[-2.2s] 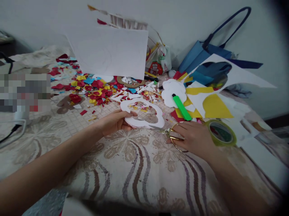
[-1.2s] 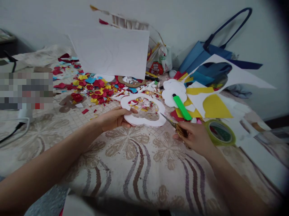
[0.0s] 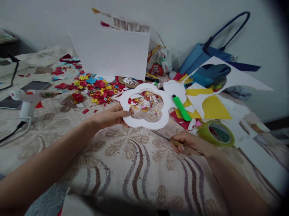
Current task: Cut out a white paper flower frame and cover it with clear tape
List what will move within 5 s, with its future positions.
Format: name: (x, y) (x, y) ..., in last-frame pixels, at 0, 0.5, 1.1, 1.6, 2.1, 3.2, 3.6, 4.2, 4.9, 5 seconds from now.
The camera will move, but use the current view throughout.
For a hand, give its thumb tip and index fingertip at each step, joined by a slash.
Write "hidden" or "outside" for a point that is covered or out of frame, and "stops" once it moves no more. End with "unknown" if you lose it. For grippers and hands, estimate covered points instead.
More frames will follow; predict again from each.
white paper flower frame: (145, 106) (146, 107) (145, 106) (145, 103) (141, 102) (141, 109) (142, 111) (142, 108) (146, 112) (146, 113)
gold-handled scissors: (172, 141) (172, 141) (172, 144) (181, 122) (173, 129) (171, 131) (171, 132) (184, 120) (186, 116) (186, 117)
left hand: (132, 115)/(133, 114) (132, 115)/(133, 114) (131, 114)/(133, 112) (130, 113)/(133, 111) (128, 110)/(130, 108) (127, 111)/(131, 109) (128, 111)/(131, 110) (128, 111)/(131, 110) (129, 116)/(133, 115) (129, 116)/(133, 114)
right hand: (176, 150)/(180, 152) (175, 150)/(183, 151) (179, 156)/(181, 155) (185, 131)/(176, 134) (170, 136)/(178, 135) (173, 132)/(179, 130) (174, 131)/(179, 132) (175, 125)/(181, 129) (184, 115)/(178, 125) (183, 118)/(178, 124)

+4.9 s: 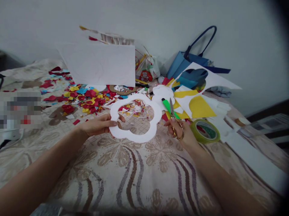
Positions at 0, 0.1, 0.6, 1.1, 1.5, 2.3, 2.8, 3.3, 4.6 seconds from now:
white paper flower frame: (135, 118) (136, 119) (133, 118) (133, 118) (134, 115) (135, 113) (141, 120) (137, 138) (135, 155)
gold-handled scissors: (173, 118) (173, 119) (165, 129) (164, 129) (174, 119) (172, 118) (173, 119) (166, 123) (153, 133)
left hand: (119, 124)/(124, 122) (119, 124)/(124, 121) (120, 123)/(123, 119) (120, 123)/(123, 120) (120, 123)/(123, 120) (120, 125)/(124, 123) (125, 130)/(128, 129) (122, 116)/(129, 115) (128, 127)/(133, 125)
right hand: (171, 118)/(167, 127) (170, 120)/(167, 126) (163, 133)/(170, 131) (164, 132)/(171, 132) (168, 122)/(173, 128) (168, 123)/(166, 127) (165, 124)/(165, 126) (159, 132)/(164, 135) (156, 138)/(157, 133)

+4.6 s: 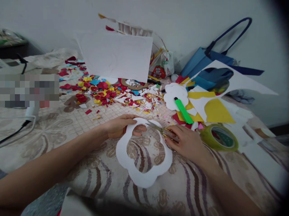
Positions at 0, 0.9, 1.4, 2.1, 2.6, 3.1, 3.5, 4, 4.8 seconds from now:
white paper flower frame: (144, 152) (144, 150) (145, 150) (145, 150) (146, 149) (145, 146) (144, 141) (143, 133) (143, 133)
gold-handled scissors: (163, 131) (163, 131) (165, 131) (161, 132) (162, 132) (176, 125) (175, 124) (171, 126) (172, 125)
left hand: (138, 123)/(144, 121) (138, 122)/(145, 119) (138, 122)/(144, 119) (140, 122)/(146, 119) (140, 122)/(146, 118) (137, 118)/(142, 115) (134, 116)/(140, 110) (132, 112)/(136, 107) (131, 112)/(136, 107)
right hand: (166, 137)/(167, 132) (165, 137)/(167, 133) (165, 138)/(169, 136) (162, 138)/(167, 138) (163, 137)/(167, 138) (175, 130)/(177, 129) (175, 129)/(177, 130) (172, 132)/(177, 132) (171, 130)/(175, 133)

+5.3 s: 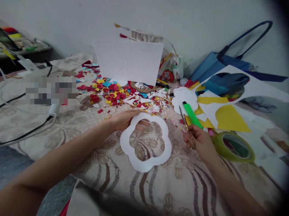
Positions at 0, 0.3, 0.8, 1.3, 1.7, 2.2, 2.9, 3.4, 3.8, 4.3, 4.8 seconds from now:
white paper flower frame: (146, 142) (146, 154) (153, 140) (135, 158) (134, 159) (132, 159) (132, 160) (135, 165) stops
gold-handled scissors: (186, 126) (180, 127) (189, 125) (176, 139) (174, 144) (174, 144) (176, 140) (171, 139) (168, 140) (170, 137) (193, 123)
left hand: (141, 112)/(148, 115) (146, 118)/(155, 125) (148, 119)/(147, 118) (146, 131)/(146, 131) (145, 133)/(147, 133) (145, 133)/(147, 133) (145, 134)/(145, 134) (147, 125)/(148, 122) (158, 130)/(152, 133) (147, 117)/(142, 122) (167, 106)/(165, 110)
right hand: (182, 130)/(185, 132) (174, 132)/(177, 132) (181, 129)/(183, 131) (177, 149)/(180, 147) (175, 155)/(180, 150) (176, 154)/(179, 151) (176, 148)/(181, 149) (172, 146)/(177, 142) (169, 146)/(174, 142) (173, 143)/(178, 139) (189, 129)/(193, 129)

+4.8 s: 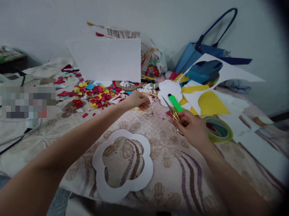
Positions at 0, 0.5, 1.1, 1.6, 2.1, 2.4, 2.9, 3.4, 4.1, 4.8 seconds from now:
white paper flower frame: (123, 164) (123, 164) (123, 164) (123, 163) (128, 155) (140, 131) (145, 122) (141, 127) (136, 141) (134, 143)
gold-handled scissors: (174, 114) (179, 112) (164, 121) (163, 121) (157, 126) (173, 117) (181, 114) (179, 116) (174, 117) (171, 118)
left hand: (150, 101)/(149, 105) (144, 104)/(143, 105) (122, 129)/(123, 125) (122, 137)/(124, 131) (129, 128)/(132, 119) (119, 97)/(123, 103) (121, 100)/(123, 108) (124, 109)/(121, 112) (127, 116)/(124, 118) (129, 118)/(127, 120)
right hand: (171, 120)/(176, 120) (173, 116)/(178, 118) (161, 124)/(165, 129) (160, 124)/(163, 129) (150, 136)/(155, 134) (162, 124)/(167, 122) (169, 120)/(174, 119) (169, 120)/(171, 120) (164, 123)/(167, 122) (163, 124)/(166, 124)

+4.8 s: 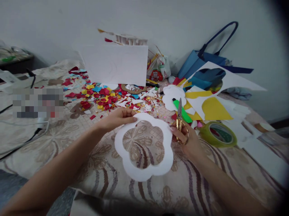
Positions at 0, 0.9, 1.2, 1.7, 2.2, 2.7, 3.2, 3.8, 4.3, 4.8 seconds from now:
white paper flower frame: (144, 146) (138, 155) (138, 155) (138, 155) (139, 159) (139, 158) (138, 157) (131, 152) (135, 155) (130, 163)
gold-handled scissors: (179, 122) (164, 135) (165, 135) (165, 136) (170, 137) (167, 139) (170, 134) (166, 129) (164, 130) (163, 139)
left hand: (139, 121)/(137, 122) (139, 128)/(137, 129) (139, 128)/(137, 129) (138, 127)/(137, 128) (138, 129)/(136, 129) (138, 129)/(136, 129) (138, 128)/(134, 129) (135, 119)/(134, 127) (137, 128)/(139, 129) (137, 135)/(140, 134)
right hand: (171, 127)/(173, 128) (163, 143)/(170, 140) (163, 143)/(170, 142) (163, 143)/(171, 143) (166, 145)/(173, 142) (164, 147)/(173, 147) (165, 138)/(171, 140) (162, 137)/(166, 138) (160, 137)/(164, 138) (164, 146)/(168, 144)

